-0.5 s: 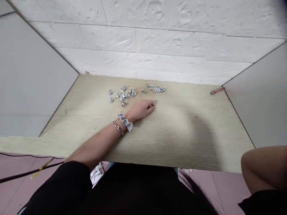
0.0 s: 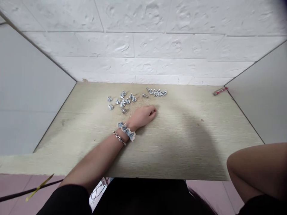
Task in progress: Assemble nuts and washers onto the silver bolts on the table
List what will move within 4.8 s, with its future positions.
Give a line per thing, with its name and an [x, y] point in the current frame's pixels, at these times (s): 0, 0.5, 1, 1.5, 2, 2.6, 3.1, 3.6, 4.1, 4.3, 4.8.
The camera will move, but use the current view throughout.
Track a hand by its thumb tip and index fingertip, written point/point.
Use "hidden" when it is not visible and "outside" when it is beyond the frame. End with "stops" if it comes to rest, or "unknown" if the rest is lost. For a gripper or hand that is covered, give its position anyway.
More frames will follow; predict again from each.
silver bolt: [145, 96] [145, 96] [144, 98] [151, 104] [151, 104] [150, 104] stops
silver washer: hidden hidden hidden hidden hidden [162, 95] [151, 102] [148, 103] stops
left hand: [155, 113]/[156, 115] [154, 114]/[154, 116] [148, 109]/[150, 106] [151, 107]/[154, 102] [151, 106]/[151, 106] [151, 106]/[151, 105] [149, 105]/[150, 107] [148, 107]/[150, 105] [149, 104]/[152, 101] [150, 103]/[151, 104] [150, 106]/[151, 107]

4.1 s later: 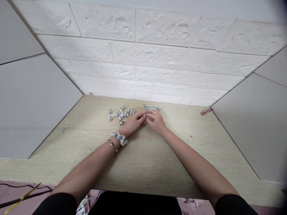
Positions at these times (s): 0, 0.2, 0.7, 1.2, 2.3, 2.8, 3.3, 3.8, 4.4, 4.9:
small silver nut: hidden hidden [158, 111] [150, 119] [147, 119] [147, 119] hidden hidden [145, 116] [147, 120]
left hand: [146, 117]/[148, 115] [146, 117]/[147, 118] [146, 119]/[147, 120] [146, 119]/[146, 122] [146, 120]/[149, 120] [146, 120]/[149, 121] [146, 122]/[150, 122] [146, 123]/[149, 125] [145, 118]/[146, 121] [146, 121]/[149, 122]
right hand: [147, 117]/[143, 117] [154, 114]/[151, 112] [157, 113]/[156, 112] [149, 120]/[149, 119] [147, 118]/[143, 117] [147, 119]/[144, 118] [145, 120]/[146, 120] [146, 118]/[152, 125] [150, 116]/[147, 110] [147, 117]/[150, 123]

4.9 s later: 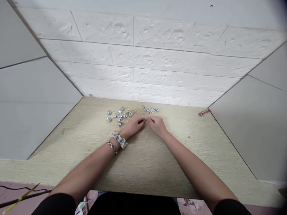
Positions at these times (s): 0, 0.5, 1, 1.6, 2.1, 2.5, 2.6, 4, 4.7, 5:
silver bolt: [144, 121] [145, 119] [144, 118] [144, 120] [145, 118] [144, 120] [143, 119] [141, 116] [144, 119] [146, 120]
silver washer: [144, 121] [144, 119] [144, 118] [144, 118] [144, 118] [143, 119] [143, 119] [141, 116] [144, 119] [146, 120]
small silver nut: [146, 121] [146, 119] [145, 118] [145, 120] [146, 118] [145, 119] [144, 119] [141, 116] [144, 119] [146, 120]
left hand: [144, 122]/[148, 123] [144, 121]/[147, 121] [144, 120]/[144, 124] [144, 121]/[147, 122] [144, 121]/[146, 123] [143, 120]/[146, 123] [143, 117]/[143, 123] [141, 114]/[135, 106] [146, 120]/[148, 119] [147, 123]/[150, 121]
right hand: [146, 118]/[149, 124] [148, 121]/[143, 117] [148, 119]/[151, 126] [145, 120]/[144, 119] [147, 121]/[144, 115] [145, 118]/[146, 123] [146, 118]/[150, 127] [144, 122]/[145, 123] [144, 121]/[144, 118] [144, 121]/[143, 117]

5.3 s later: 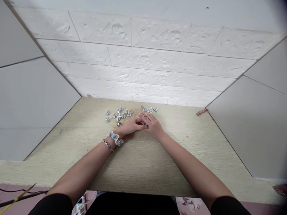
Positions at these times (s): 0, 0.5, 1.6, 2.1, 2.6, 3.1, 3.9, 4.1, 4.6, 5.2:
silver bolt: [146, 126] hidden [146, 122] hidden hidden hidden [142, 117] [144, 119] [141, 115] [146, 122]
silver washer: [146, 126] hidden [146, 122] hidden hidden hidden [142, 117] [144, 119] [141, 115] [146, 122]
small silver nut: hidden hidden [146, 122] hidden hidden hidden [143, 117] [145, 119] [141, 115] [146, 122]
left hand: [148, 128]/[149, 126] [145, 124]/[146, 122] [146, 124]/[148, 115] [145, 120]/[146, 113] [143, 116]/[141, 111] [149, 128]/[150, 117] [143, 117]/[142, 110] [146, 120]/[145, 112] [142, 114]/[140, 109] [147, 124]/[148, 112]
right hand: [141, 124]/[137, 115] [139, 127]/[136, 116] [142, 122]/[141, 114] [139, 125]/[138, 115] [145, 119]/[142, 113] [142, 124]/[138, 115] [144, 119]/[143, 116] [143, 120]/[142, 115] [144, 119]/[142, 118] [142, 122]/[139, 117]

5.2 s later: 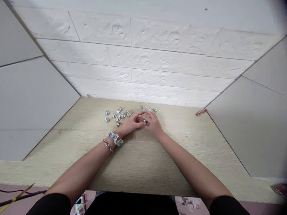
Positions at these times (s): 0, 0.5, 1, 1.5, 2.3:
silver bolt: [145, 122] [140, 115] [145, 119] [143, 118] hidden
silver washer: [145, 122] [140, 115] [145, 119] hidden hidden
small silver nut: [146, 122] [141, 115] [145, 119] hidden hidden
left hand: [147, 124]/[147, 113] [142, 115]/[139, 109] [147, 122]/[145, 112] [144, 117]/[140, 109] [144, 119]/[139, 108]
right hand: [142, 122]/[139, 117] [146, 118]/[145, 121] [143, 120]/[141, 117] stops

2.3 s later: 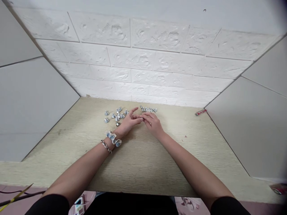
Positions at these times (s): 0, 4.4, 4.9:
left hand: [143, 119]/[138, 108] outside unknown

